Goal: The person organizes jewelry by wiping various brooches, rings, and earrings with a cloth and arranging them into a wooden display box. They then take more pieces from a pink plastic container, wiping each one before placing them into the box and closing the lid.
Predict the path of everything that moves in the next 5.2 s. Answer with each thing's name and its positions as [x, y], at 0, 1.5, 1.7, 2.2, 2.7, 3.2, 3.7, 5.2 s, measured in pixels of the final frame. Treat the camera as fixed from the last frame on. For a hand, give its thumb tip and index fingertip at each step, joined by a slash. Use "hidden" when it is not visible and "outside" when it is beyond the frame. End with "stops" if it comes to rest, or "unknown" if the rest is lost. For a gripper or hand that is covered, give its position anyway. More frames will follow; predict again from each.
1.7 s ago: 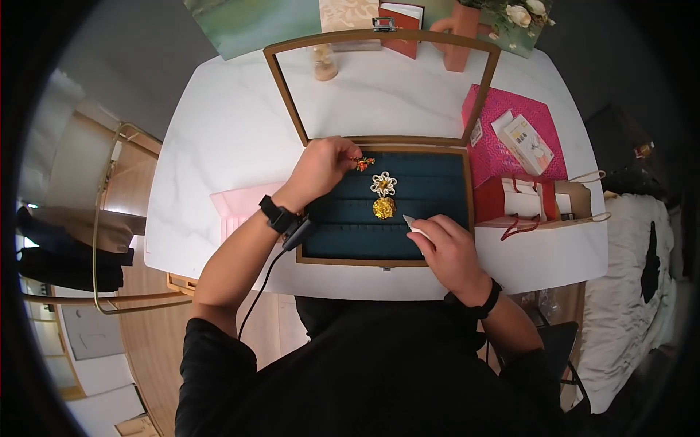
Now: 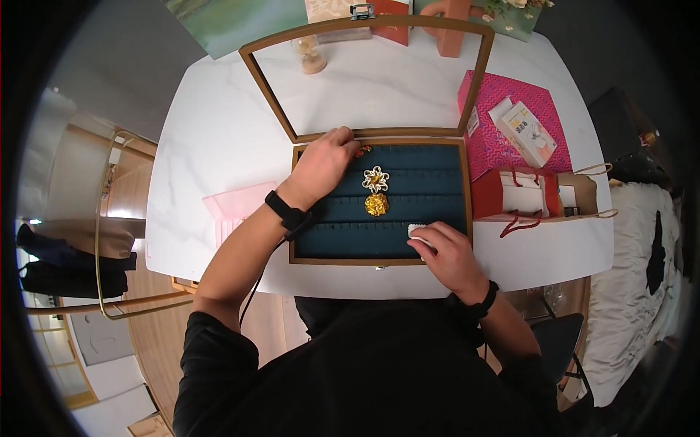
small white wiping cloth: [417, 232] [416, 231] [416, 232] [419, 238] [423, 238] [430, 237] [430, 237] [422, 238]
left hand: [347, 156]/[358, 146] [345, 162]/[354, 152] [345, 164]/[355, 151] [294, 174]/[296, 168] [233, 227]/[232, 224] [226, 236]/[223, 233] [233, 237]/[230, 230] [269, 231]/[269, 217]
right hand: [412, 243]/[416, 235] [412, 244]/[416, 236] [412, 244]/[416, 236] [415, 240]/[418, 232] [427, 229]/[426, 225] [435, 227]/[434, 223] [436, 227]/[433, 223] [426, 229]/[426, 225]

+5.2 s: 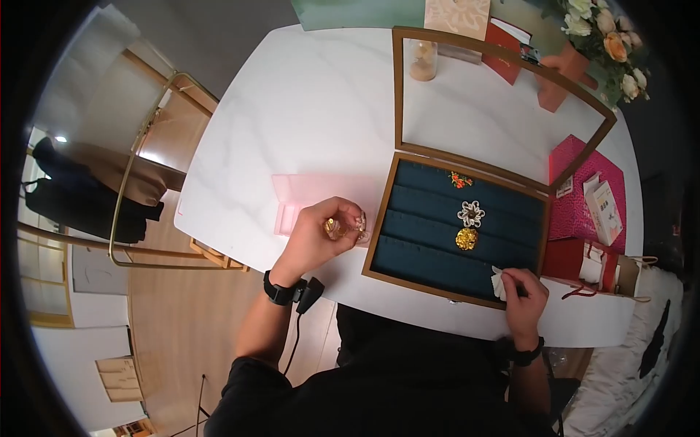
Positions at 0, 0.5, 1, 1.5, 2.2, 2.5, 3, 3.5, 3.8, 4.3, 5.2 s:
small white wiping cloth: [499, 283] [501, 284] [503, 276] [501, 258] [511, 273] [501, 275] [498, 282] [495, 275] [502, 275] [490, 267] [502, 269]
gold jeweled ring: [359, 223] [489, 265] [498, 271] [494, 267] [495, 263] [496, 266] [492, 270] [488, 266] [493, 266] [492, 264] [490, 260]
left hand: [351, 234]/[356, 220] [478, 278]/[492, 250] [492, 283]/[506, 261] [488, 280]/[504, 237] [482, 271]/[496, 237] [491, 278]/[505, 256] [483, 281]/[502, 260] [484, 279]/[496, 253] [490, 281]/[493, 255] [483, 266]/[488, 259] [481, 270]/[488, 259]
right hand: [504, 275]/[506, 271] [506, 280]/[509, 267] [502, 285]/[507, 270] [498, 282]/[503, 266] [517, 278]/[518, 264] [502, 277]/[507, 262] [495, 271]/[491, 265] [494, 269]/[490, 262] [496, 276]/[501, 262] [499, 273]/[504, 253] [497, 278]/[507, 265]

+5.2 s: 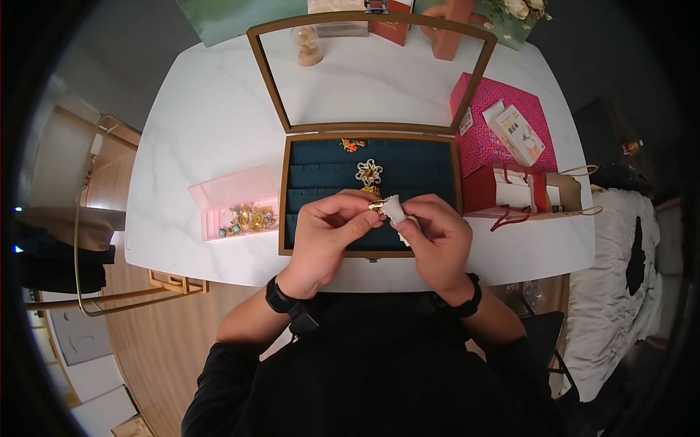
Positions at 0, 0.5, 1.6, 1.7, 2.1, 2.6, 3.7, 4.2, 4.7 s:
small white wiping cloth: [395, 213] [405, 220] [408, 230] [411, 230] [416, 218] [393, 158] [400, 163] stops
gold jeweled ring: [377, 206] [391, 221] [400, 226] [403, 225] [386, 208] [341, 186] [363, 142] [384, 144] [385, 141]
left hand: [370, 218]/[373, 206] [375, 237]/[377, 225] [391, 231]/[398, 217] [394, 231]/[403, 217] [372, 219]/[391, 202] [340, 196]/[342, 175] [361, 147]/[364, 137] [380, 149]/[385, 140] [381, 147]/[386, 138]
right hand: [394, 223]/[398, 207] [400, 226]/[398, 211] [405, 230]/[403, 219] [407, 230]/[405, 219] [414, 215]/[413, 205] [396, 154]/[395, 142] [403, 156]/[394, 147] stops

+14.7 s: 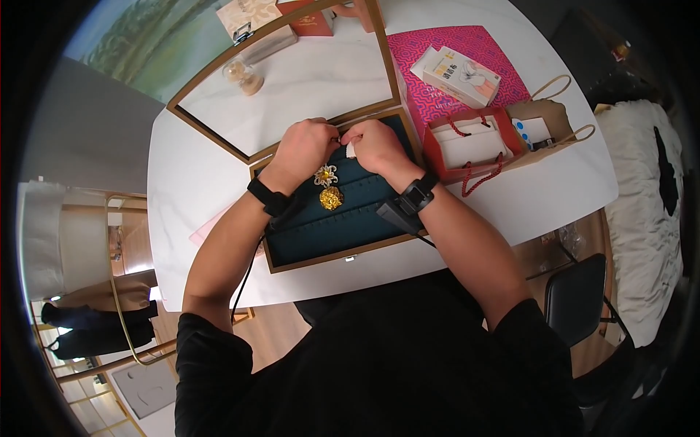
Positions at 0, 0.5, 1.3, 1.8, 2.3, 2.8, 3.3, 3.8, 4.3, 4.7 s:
small white wiping cloth: [351, 150] [353, 149] [354, 147] [355, 162] [372, 196] [421, 244] [353, 240] [368, 227] [368, 225] [366, 220]
left hand: [333, 145]/[334, 139] [328, 150]/[329, 137] [326, 149]/[331, 134] [325, 148]/[328, 136] [317, 150]/[322, 137] [304, 285]/[295, 283] [294, 291]/[282, 297] [224, 262]/[216, 256] [228, 256]/[226, 245] [226, 250]/[222, 247]
right hand: [350, 141]/[342, 141] [353, 139]/[344, 142] [357, 136]/[347, 140] [355, 150]/[345, 153] [372, 189]/[361, 194] [421, 244]/[410, 238] [349, 240]/[345, 236] [367, 225]/[365, 226] [366, 218]/[367, 220] [368, 212]/[362, 199]

